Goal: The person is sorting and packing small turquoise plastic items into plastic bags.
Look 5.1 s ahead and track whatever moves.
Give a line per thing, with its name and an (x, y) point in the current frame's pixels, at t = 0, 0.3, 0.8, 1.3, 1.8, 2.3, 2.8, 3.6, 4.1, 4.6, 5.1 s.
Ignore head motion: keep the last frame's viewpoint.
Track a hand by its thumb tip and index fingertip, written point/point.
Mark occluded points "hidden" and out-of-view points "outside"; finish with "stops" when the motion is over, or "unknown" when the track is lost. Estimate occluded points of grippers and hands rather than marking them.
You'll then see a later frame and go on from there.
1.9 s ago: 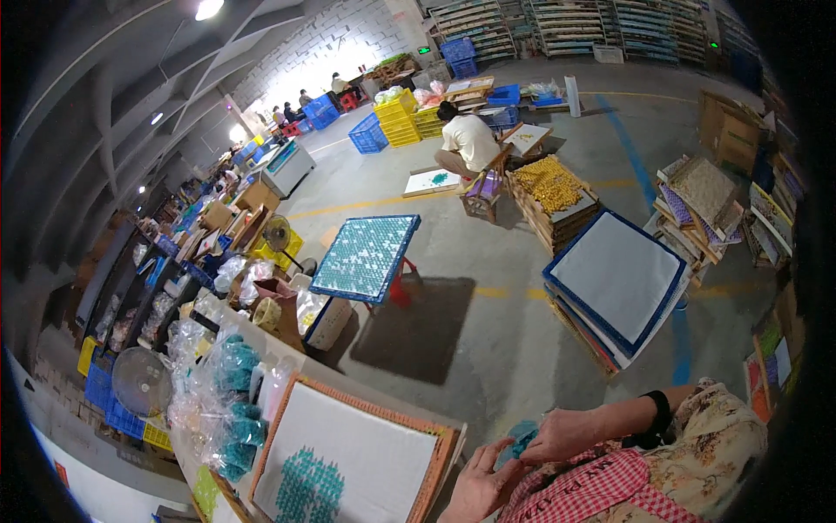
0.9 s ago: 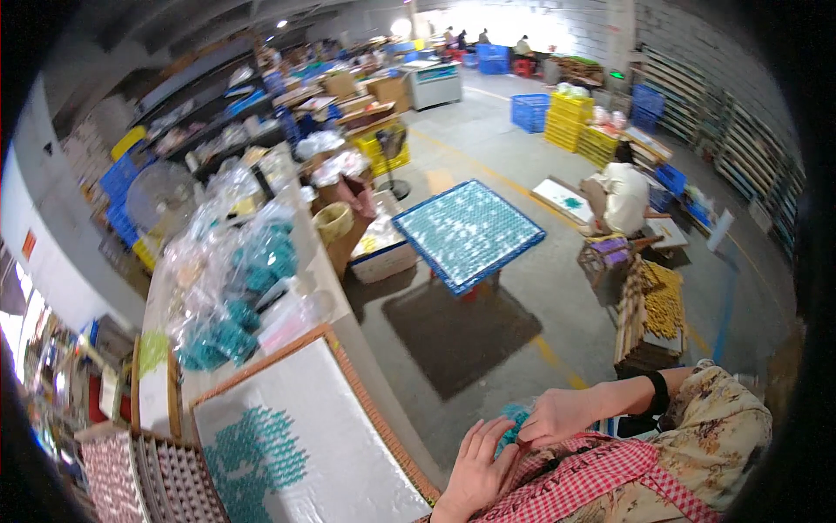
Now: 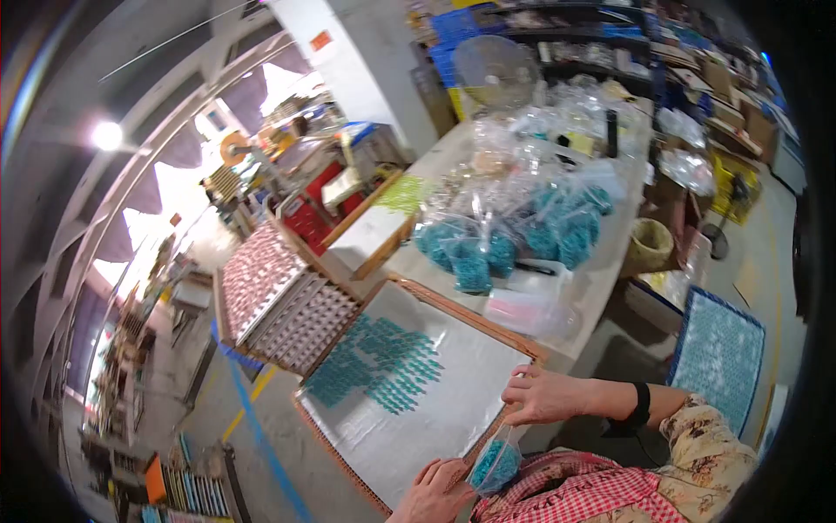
clear zip bag of turquoise pieces: (494, 465) (471, 432) (464, 413) (464, 410) (466, 409) (466, 409) (464, 411) (463, 409) (463, 428) stops
left hand: (471, 500)/(465, 493) (447, 474)/(445, 469) (456, 447)/(448, 446) (460, 437)/(452, 439) (456, 438)/(451, 437) (457, 438)/(459, 425) (456, 436)/(447, 437) (454, 433)/(453, 419) (450, 432)/(443, 422) (456, 426)/(448, 420) (457, 427)/(450, 421)
right hand: (521, 423)/(518, 421) (499, 394)/(493, 394) (486, 383)/(488, 374) (494, 372)/(492, 367) (488, 368)/(484, 366) (486, 368)/(481, 365) (485, 365)/(482, 363) (486, 381)/(470, 377) (466, 423)/(457, 423) (467, 421)/(458, 420) (469, 418)/(464, 416)

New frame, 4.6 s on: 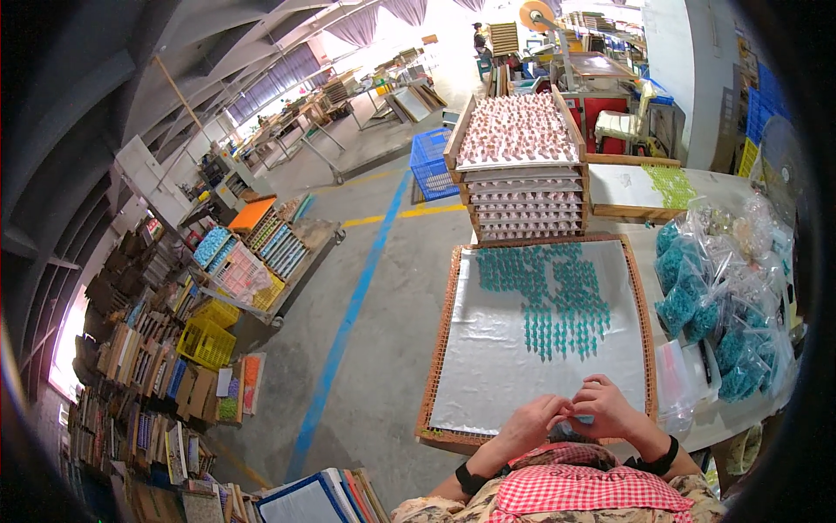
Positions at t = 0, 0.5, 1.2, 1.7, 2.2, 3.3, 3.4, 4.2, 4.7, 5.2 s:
clear zip bag of turquoise pieces: (568, 425) (570, 423) (574, 420) (571, 415) (575, 416) (580, 415) (580, 416) (582, 416) (585, 414) (609, 418)
left hand: (565, 418)/(567, 407) (563, 419)/(568, 409) (562, 419)/(556, 414) (561, 425)/(558, 419) (558, 435)/(561, 423) (559, 435)/(560, 425) (560, 436)/(561, 424) (546, 431)/(544, 424) (558, 415)/(559, 412) (555, 414)/(553, 413)
right hand: (572, 422)/(571, 415) (575, 422)/(576, 416) (578, 421)/(575, 416) (575, 430)/(570, 425) (581, 428)/(579, 424) (593, 425)/(591, 420) (597, 424)/(593, 420) (664, 398)/(664, 382) (607, 404)/(607, 401) (630, 406)/(629, 400)

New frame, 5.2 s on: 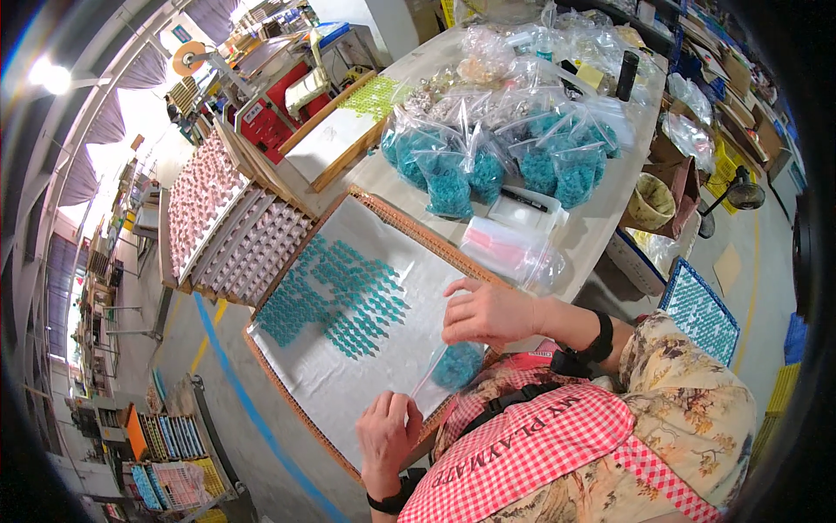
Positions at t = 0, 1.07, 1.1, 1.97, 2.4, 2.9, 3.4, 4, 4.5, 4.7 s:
clear zip bag of turquoise pieces: (456, 366) (457, 349) (458, 349) (445, 376) (452, 366) (449, 365) (460, 368) stops
black marker pen: (524, 200) (515, 202) (517, 201) (467, 338) (456, 334) (440, 326) (439, 361) (428, 344) (414, 331) (412, 326)
left hand: (409, 405)/(404, 408) (411, 366)/(418, 358) (410, 365)/(418, 357) (405, 385)/(419, 378) (412, 395)/(413, 389) (411, 373)/(424, 359) (437, 361)/(436, 355) (440, 364)/(433, 356) (431, 358)/(428, 346) (427, 356)/(426, 345)
right hand: (462, 342)/(455, 340) (527, 215)/(525, 208) (528, 215)/(526, 208) (477, 344)/(461, 340) (467, 338)/(453, 333) (443, 332)/(429, 323) (455, 357)/(457, 347) (430, 359)/(427, 347) (386, 313)/(418, 334) (388, 309)/(420, 330)

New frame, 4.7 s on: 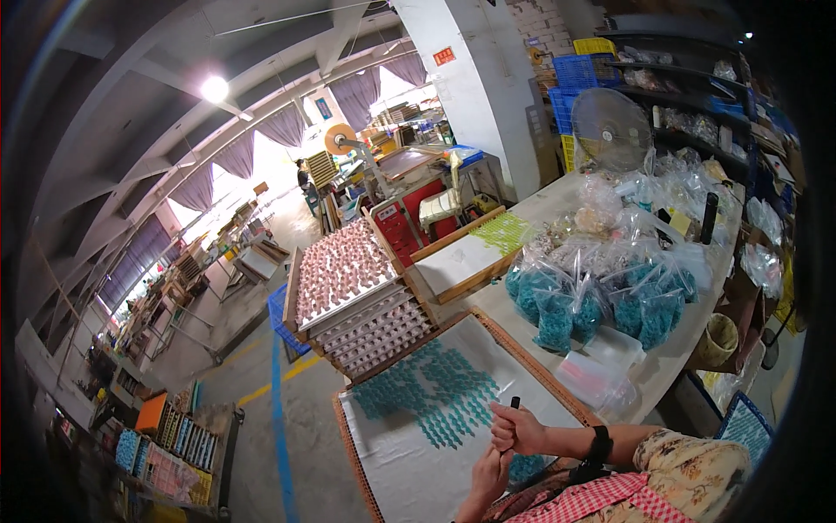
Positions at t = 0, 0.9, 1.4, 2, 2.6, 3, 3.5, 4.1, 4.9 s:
black marker pen: (511, 420) (513, 413) (516, 413) (544, 391) (547, 429) (530, 424) (553, 428) (558, 399) (542, 466)
left hand: (508, 451)/(509, 444) (508, 447)/(509, 442) (509, 448)/(511, 441) (493, 453)/(496, 458) (447, 469)/(457, 467) (501, 468)/(498, 452) (503, 472)/(506, 463) (492, 451)/(508, 447) (485, 448)/(502, 443)
right hand: (494, 404)/(514, 426) (500, 395)/(515, 420) (501, 398)/(521, 423) (529, 410)/(526, 404) (538, 441)/(530, 439) (524, 436)/(515, 433) (543, 438)/(538, 438) (560, 378)/(536, 386) (524, 471)/(520, 465)

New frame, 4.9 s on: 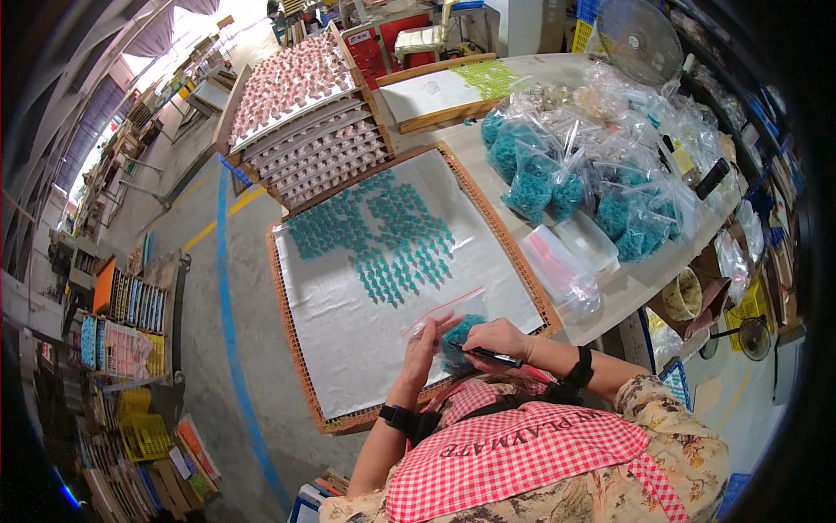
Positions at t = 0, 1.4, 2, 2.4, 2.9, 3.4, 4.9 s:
clear zip bag of turquoise pieces: (457, 339) (456, 342) (455, 338) (456, 337) (457, 338) (457, 337) (474, 355)
black marker pen: (491, 356) (500, 352) (496, 346) (499, 342) (499, 344) (490, 358) (487, 288)
left hand: (430, 317)/(450, 313) (430, 319)/(448, 316) (430, 314)/(449, 311) (430, 316)/(447, 313) (430, 315)/(447, 311) (431, 317)/(450, 312) (403, 363)/(409, 325)
right hand: (470, 356)/(467, 349) (478, 356)/(477, 346) (475, 347)/(477, 340) (479, 341)/(480, 336) (478, 341)/(479, 336) (468, 356)/(466, 351) (471, 280)/(459, 292)

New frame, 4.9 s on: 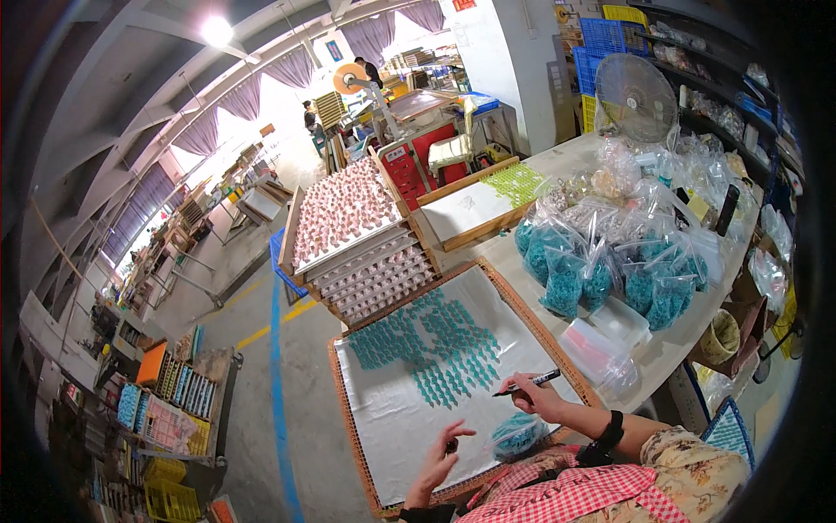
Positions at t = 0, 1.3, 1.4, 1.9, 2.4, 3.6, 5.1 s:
black marker pen: (529, 383) (517, 406) (517, 407) (510, 418) (514, 415) (523, 410) (548, 389)
left hand: (458, 454)/(462, 421) (497, 436)/(491, 429) (497, 439)/(491, 433) (484, 433)/(479, 455) (485, 440)/(483, 454) (501, 437)/(495, 433) (514, 421)/(510, 421)
right hand: (515, 378)/(505, 389) (504, 411)/(504, 420) (503, 411)/(505, 423) (513, 410)/(502, 416) (512, 401)/(513, 421) (516, 393)/(520, 413) (530, 391)/(535, 400)

